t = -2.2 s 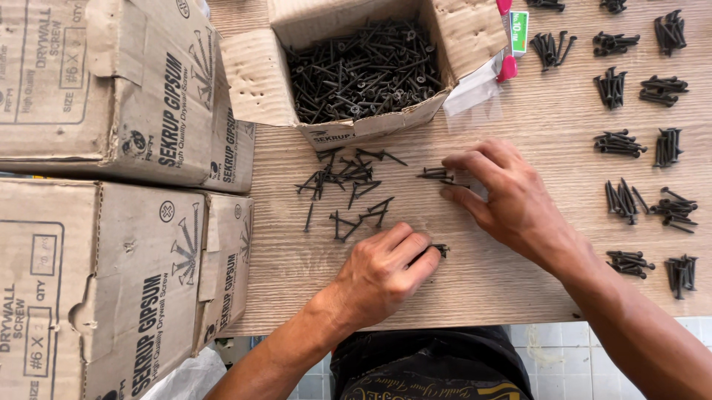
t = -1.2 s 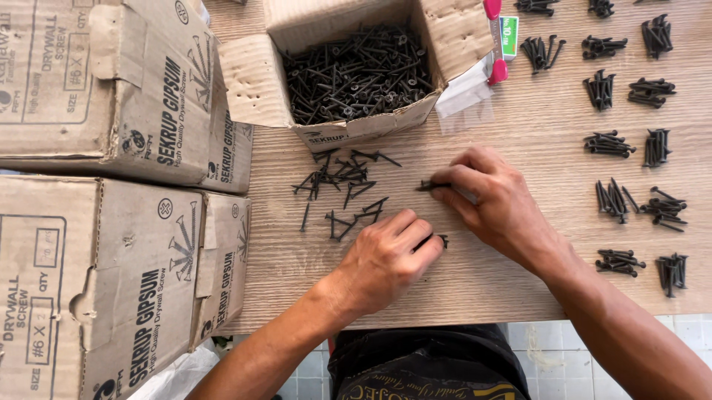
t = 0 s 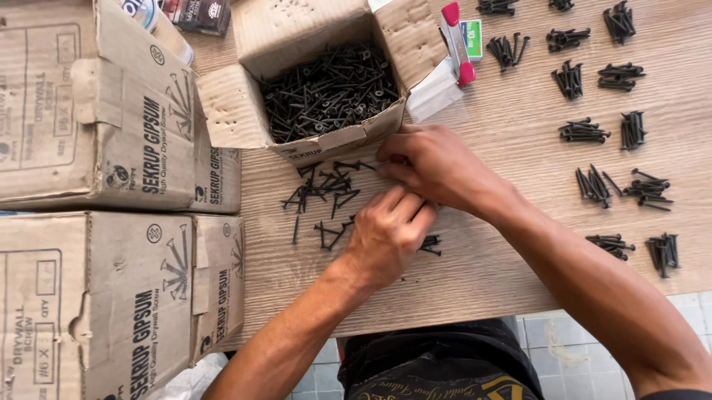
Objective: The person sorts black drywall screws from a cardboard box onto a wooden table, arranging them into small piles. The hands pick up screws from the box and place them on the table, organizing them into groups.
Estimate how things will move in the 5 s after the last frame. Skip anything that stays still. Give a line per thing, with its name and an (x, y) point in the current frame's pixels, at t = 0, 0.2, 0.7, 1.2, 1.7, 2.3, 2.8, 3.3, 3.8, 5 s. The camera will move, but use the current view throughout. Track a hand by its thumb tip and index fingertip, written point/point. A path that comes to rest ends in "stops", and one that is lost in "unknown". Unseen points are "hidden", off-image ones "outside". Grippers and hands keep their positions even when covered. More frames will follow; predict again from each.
bundle of black drywall screws: hidden hidden (433, 198) (432, 199) (424, 214) (426, 238) (472, 194) (516, 95) stops
left hand: (425, 207)/(426, 215) (422, 208)/(426, 217) (422, 196)/(427, 192) (428, 220)/(430, 210) (429, 250)/(429, 230) (423, 243)/(423, 235) (453, 203)/(468, 200) (489, 105)/(510, 100) (491, 102)/(507, 93) (340, 245)/(337, 237)
right hand: (382, 169)/(386, 162) (382, 168)/(390, 163) (431, 192)/(438, 189) (430, 210)/(437, 197) (429, 220)/(434, 212) (436, 252)/(428, 232) (485, 201)/(473, 196) (517, 105)/(511, 97) (519, 105)/(510, 82) (365, 221)/(366, 216)

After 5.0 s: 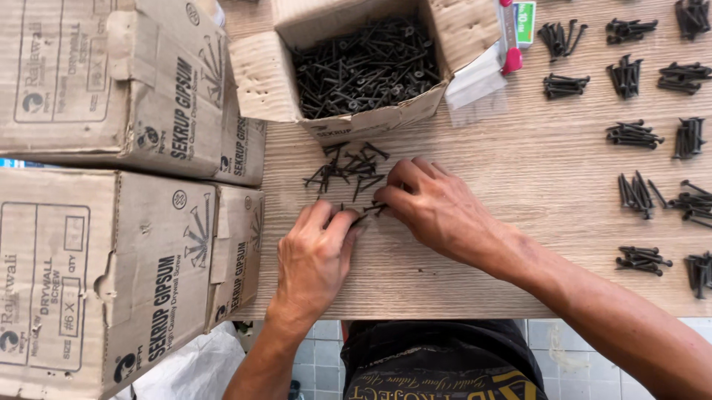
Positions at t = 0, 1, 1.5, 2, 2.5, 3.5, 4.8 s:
bundle of black drywall screws: hidden (408, 218) (462, 238) (466, 241) (472, 239) stops
left hand: (359, 229)/(357, 220) (390, 232)/(394, 228) (439, 245)/(453, 235) (417, 247)/(434, 230) (348, 216)/(358, 216) (483, 216)/(481, 220) (345, 239)/(339, 242)
right hand: (387, 207)/(389, 202) (416, 221)/(417, 214) (470, 245)/(461, 227) (468, 248)/(463, 232) (416, 242)/(394, 237) (523, 219)/(527, 221) (409, 156)/(410, 156)

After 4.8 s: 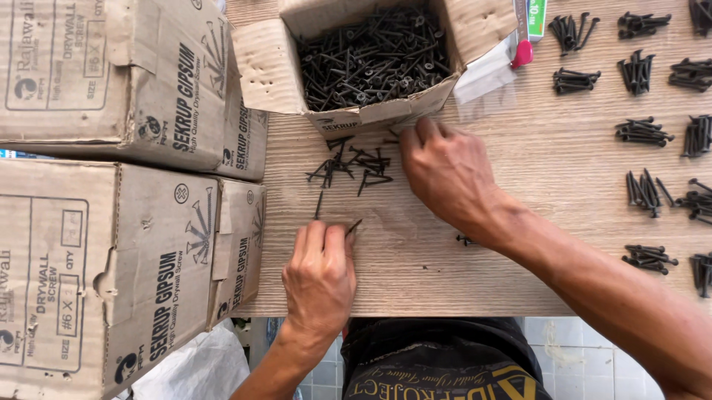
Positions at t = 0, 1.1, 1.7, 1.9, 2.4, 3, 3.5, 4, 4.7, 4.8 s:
left hand: (349, 234)/(343, 237) (488, 184)/(471, 171) (434, 199)/(438, 203) (432, 200)/(437, 202) (431, 199)/(438, 202) (436, 198)/(438, 198) (434, 203)/(437, 204) (446, 198)/(437, 179) (469, 207)/(464, 200) (477, 211)/(463, 210)
right hand: (415, 150)/(416, 150) (491, 170)/(496, 163) (386, 168)/(388, 158) (388, 162)/(396, 157) (423, 160)/(428, 150) (423, 160)/(432, 157) (387, 163)/(398, 155) (469, 175)/(472, 171) (488, 207)/(483, 201) (491, 218)/(481, 205)

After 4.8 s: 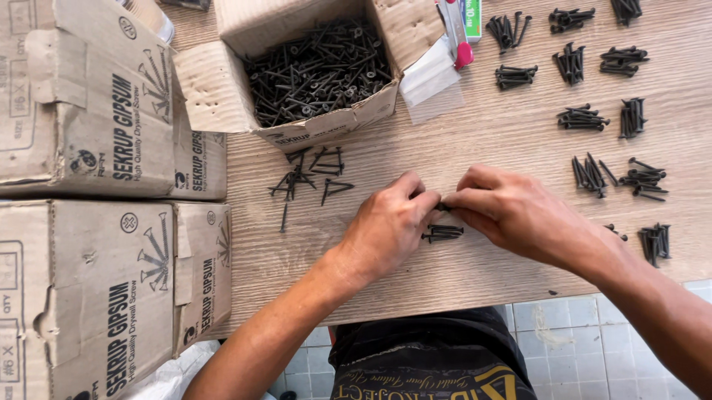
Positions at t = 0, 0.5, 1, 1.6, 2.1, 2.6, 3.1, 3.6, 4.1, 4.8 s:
bundle of black drywall screws: (443, 232) (441, 233) (497, 166) (523, 120) stops
left hand: (440, 210)/(427, 210) (427, 234)/(433, 229) (478, 168)/(490, 165) (514, 118)/(534, 90) (505, 118)/(525, 90) (417, 159)/(440, 136) (310, 180)/(322, 175) (328, 172)/(345, 175) (356, 169)/(369, 176) (415, 214)/(425, 212)
right hand: (453, 215)/(444, 203) (452, 240)/(443, 222) (500, 177)/(504, 166) (515, 123)/(527, 120) (513, 124)/(531, 116) (431, 162)/(433, 146) (342, 159)/(351, 152) (365, 162)/(371, 154) (386, 181)/(391, 164) (451, 221)/(445, 213)

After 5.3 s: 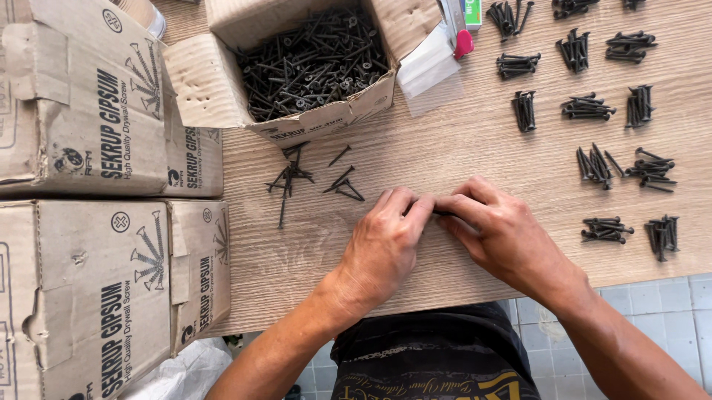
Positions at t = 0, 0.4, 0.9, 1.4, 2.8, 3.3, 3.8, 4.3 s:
bundle of black drywall screws: (438, 209) (437, 214) (433, 224) (428, 233) (425, 240) (421, 239) stops
left hand: (413, 216)/(431, 205) (415, 219)/(429, 212) (403, 232)/(420, 226) (402, 236)/(414, 237) (411, 246)/(410, 242) (415, 252)/(409, 235) (283, 225)/(284, 225) (336, 201)/(333, 203)
right hand: (442, 222)/(433, 210) (443, 224)/(434, 218) (415, 184)/(409, 175) (370, 156)/(373, 158) (353, 198)/(362, 187) (339, 195)/(350, 189) (355, 185)/(361, 185) (366, 187)/(370, 187)

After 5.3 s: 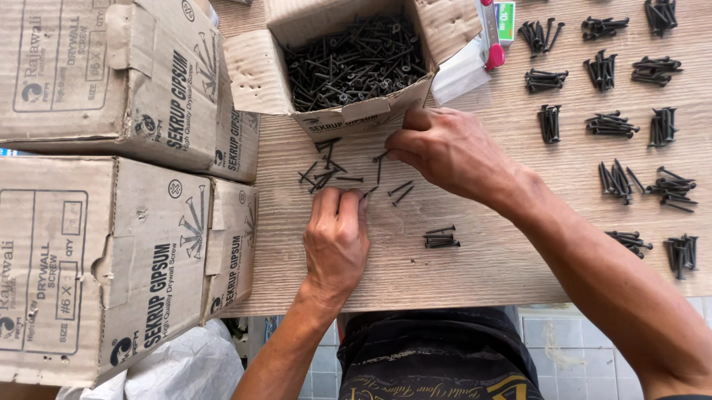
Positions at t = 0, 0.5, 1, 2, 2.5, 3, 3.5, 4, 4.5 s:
bundle of black drywall screws: (441, 238) (441, 238) (441, 238) (440, 233) (454, 240) (546, 189) (553, 175) (557, 176) (562, 178)
left hand: (361, 197)/(359, 199) (360, 198)/(359, 203) (388, 180)/(384, 182) (437, 259)/(437, 211) (451, 249)/(449, 237) (526, 191)/(529, 190) (543, 198)/(536, 169) (542, 191)/(536, 172) (547, 193)/(545, 168)
right hand: (390, 151)/(400, 150) (399, 157)/(413, 158) (421, 193)/(432, 194) (450, 247)/(450, 222) (465, 246)/(459, 234) (555, 199)/(545, 178) (567, 185)/(565, 162) (566, 184)/(568, 163) (565, 193)/(573, 162)

